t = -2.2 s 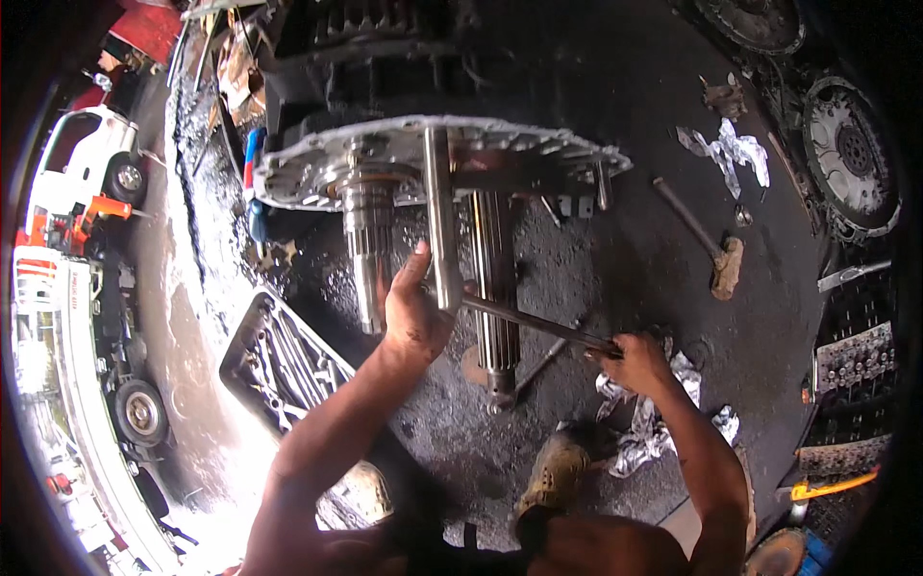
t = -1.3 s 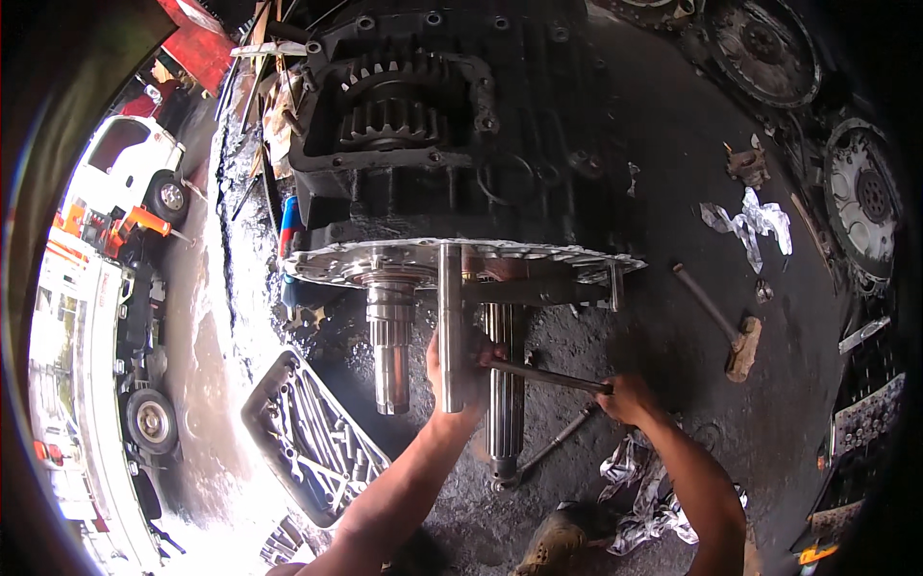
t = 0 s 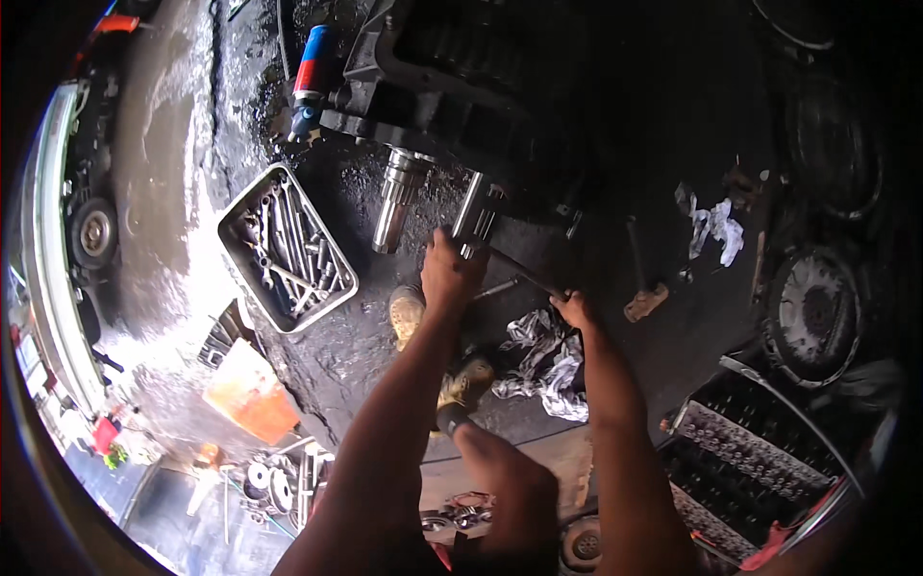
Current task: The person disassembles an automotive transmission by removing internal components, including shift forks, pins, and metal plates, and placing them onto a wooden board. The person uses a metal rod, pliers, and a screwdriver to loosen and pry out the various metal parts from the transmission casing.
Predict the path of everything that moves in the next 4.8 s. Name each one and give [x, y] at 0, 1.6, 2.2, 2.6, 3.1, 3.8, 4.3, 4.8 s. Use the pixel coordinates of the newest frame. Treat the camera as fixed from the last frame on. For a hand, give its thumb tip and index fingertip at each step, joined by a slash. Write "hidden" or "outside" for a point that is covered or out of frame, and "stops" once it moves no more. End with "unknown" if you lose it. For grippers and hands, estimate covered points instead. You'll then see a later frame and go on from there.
long steel breaker bar: [525, 272] [552, 313] [534, 311] [523, 262] [553, 287] hidden hidden [567, 280]
deep steel socket: hidden hidden hidden hidden hidden [505, 241] [542, 216] [520, 226]
left hand: [483, 249]/[452, 229] [465, 237]/[466, 221] [452, 234]/[457, 225] [462, 217]/[459, 203] [468, 204]/[473, 205] [511, 249]/[502, 241] [544, 217]/[534, 207] [502, 224]/[489, 215]
right hand: [548, 299]/[563, 293] [627, 415]/[626, 380] [598, 381]/[609, 375] [568, 292]/[577, 290] [616, 369]/[622, 362] [601, 368]/[607, 367] [605, 315]/[608, 315] [600, 308]/[607, 309]

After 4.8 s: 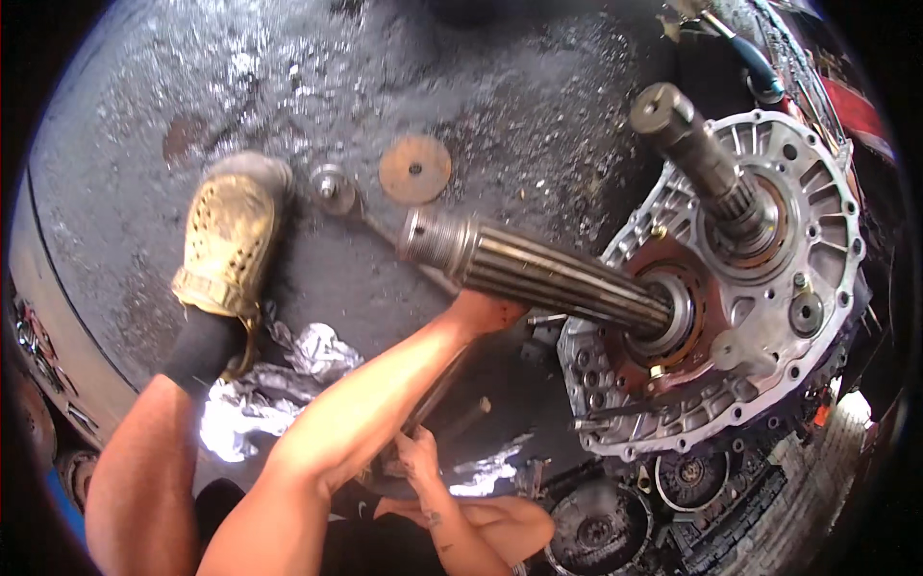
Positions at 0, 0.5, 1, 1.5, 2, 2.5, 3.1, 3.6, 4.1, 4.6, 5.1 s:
long steel breaker bar: [440, 386] [495, 351] [495, 342] [534, 339] [532, 345] [495, 358] [517, 387] [502, 399] [428, 433] [374, 349] [406, 336]
deep steel socket: [542, 318] [645, 242] [659, 241] [659, 235] [649, 229] [630, 253] [609, 276] [591, 320] [462, 365] hidden [550, 184]
left hand: [543, 289]/[547, 261] [631, 246]/[628, 230] [641, 245]/[644, 223] [645, 210]/[642, 221] [632, 208]/[637, 216] [547, 226]/[557, 229] [627, 283]/[631, 254] [588, 341]/[608, 288] [424, 406]/[451, 355] unknown
right hand: [389, 421]/[387, 425] [447, 377]/[435, 383] [449, 348]/[432, 369] [441, 415]/[433, 436] [455, 414]/[454, 432] [447, 439]/[446, 456] [457, 462]/[458, 484] [439, 468]/[445, 485] [437, 466]/[443, 468] [414, 456]/[420, 454] [404, 397]/[426, 385]

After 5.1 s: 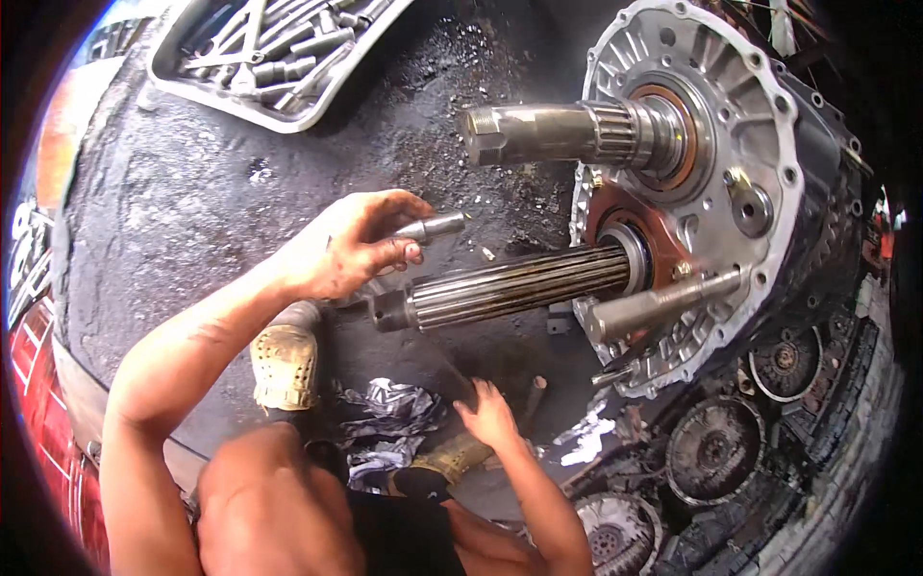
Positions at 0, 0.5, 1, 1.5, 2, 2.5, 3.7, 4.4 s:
deep steel socket: [437, 226] hidden hidden hidden [551, 227] hidden hidden [500, 190]
left hand: [420, 253]/[424, 221] [520, 233]/[529, 220] [534, 245]/[541, 239] [546, 241]/[550, 238] [563, 214]/[565, 216] [581, 208]/[582, 194] [601, 198]/[598, 183] [522, 216]/[505, 188]
right hand: [460, 404]/[475, 388] [542, 392]/[555, 381] [799, 312]/[832, 286] [799, 330]/[830, 302] [784, 307]/[809, 284] [782, 289]/[808, 268] [782, 280]/[806, 267] [483, 428]/[478, 408]

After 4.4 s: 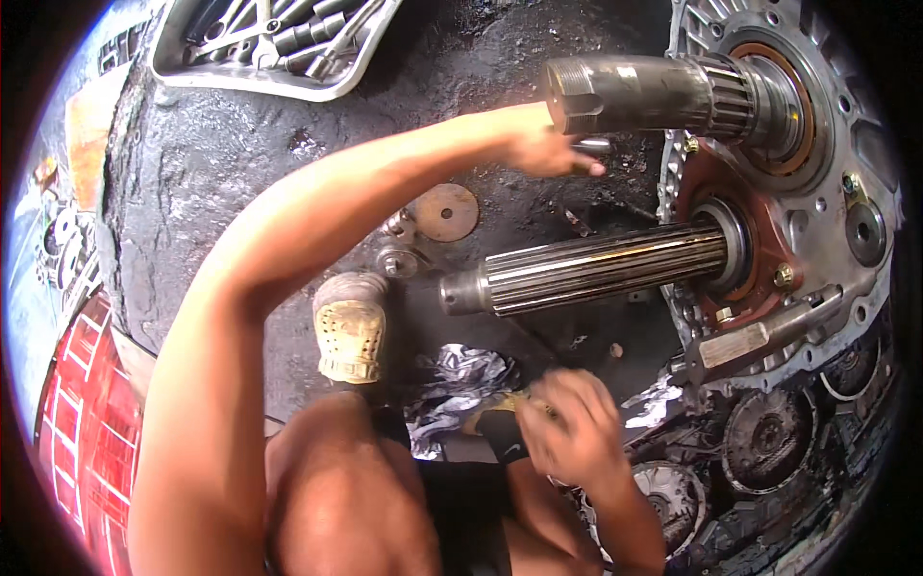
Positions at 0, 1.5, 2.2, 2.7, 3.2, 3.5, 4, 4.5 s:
long steel breaker bar: [519, 334] [519, 334] [464, 304] [502, 323] [542, 342] stops
deep steel socket: [588, 145] [412, 181] [369, 29] [338, 242] [353, 202] [374, 184] [410, 161] [600, 127]
dark socket extension bar: hidden hidden hidden [381, 221] [388, 283] [409, 291] [436, 265] [550, 137]
left hand: [615, 179]/[594, 143] [419, 201]/[406, 183] [363, 42]/[351, 21] [351, 264]/[369, 253] [328, 163]/[375, 199] [364, 161]/[408, 227] [390, 201]/[448, 222] [574, 153]/[562, 125]
right hand: [556, 414]/[553, 396] [574, 232]/[586, 215] [509, 326]/[517, 308] [376, 254]/[372, 214] [398, 328]/[401, 297] [413, 331]/[413, 321] [415, 318]/[441, 278] [547, 267]/[546, 257]

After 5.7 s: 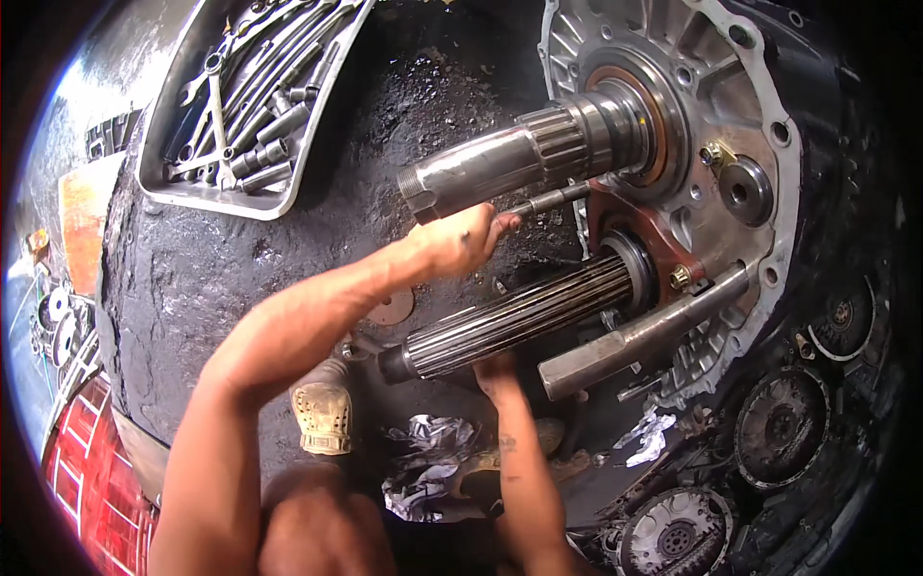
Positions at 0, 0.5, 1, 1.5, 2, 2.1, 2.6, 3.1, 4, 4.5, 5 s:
deep steel socket: [565, 194] [558, 192] [563, 192] [563, 193] [565, 192] [569, 192] [563, 195] [547, 198] [562, 194] stops
dark socket extension bar: [519, 210] [515, 207] [526, 206] [531, 201] [538, 198] [544, 198] [518, 212] [505, 208] [521, 209] [519, 205] [528, 205]
left hand: [519, 223]/[484, 226] [509, 220]/[485, 223] [522, 218]/[495, 219] [528, 216]/[508, 199] [546, 218]/[526, 207] [546, 215]/[531, 188] [518, 228]/[503, 217] [498, 230]/[499, 202] [497, 228]/[513, 205] [515, 221]/[493, 205] [525, 219]/[495, 221]
right hand: [467, 344]/[467, 329] [578, 436]/[595, 413] [829, 163]/[854, 140] unknown

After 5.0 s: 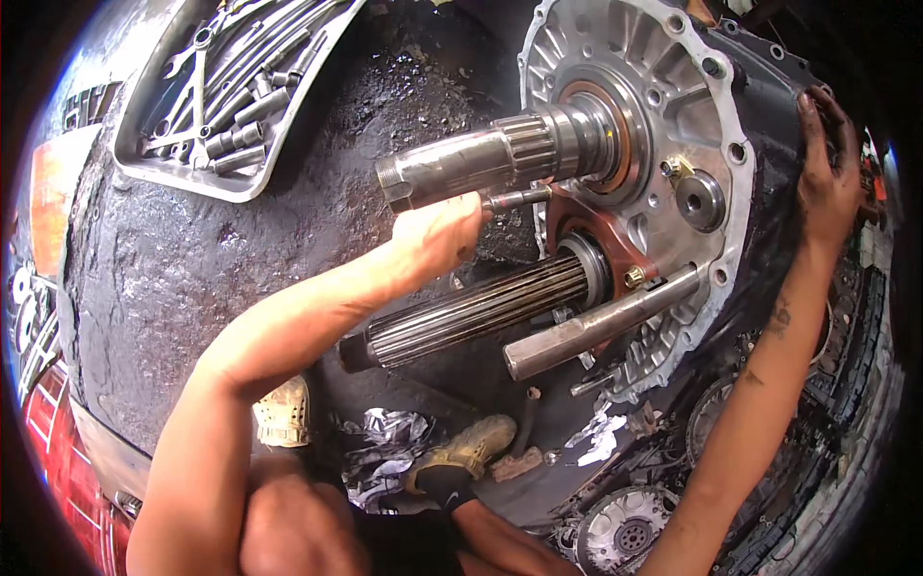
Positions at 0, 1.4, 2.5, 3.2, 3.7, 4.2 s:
dark socket extension bar: [490, 204] [477, 200] [491, 202] [495, 203] [492, 200] [451, 212]
left hand: [486, 217]/[456, 218] [478, 222]/[458, 198] [448, 226]/[468, 197] [490, 217]/[471, 211] [488, 208]/[476, 184] [498, 199]/[486, 200]
right hand: [802, 103]/[807, 89] [799, 100]/[805, 83] [807, 106]/[808, 83] [809, 110]/[810, 88] [817, 139]/[829, 122] [494, 305]/[486, 288]

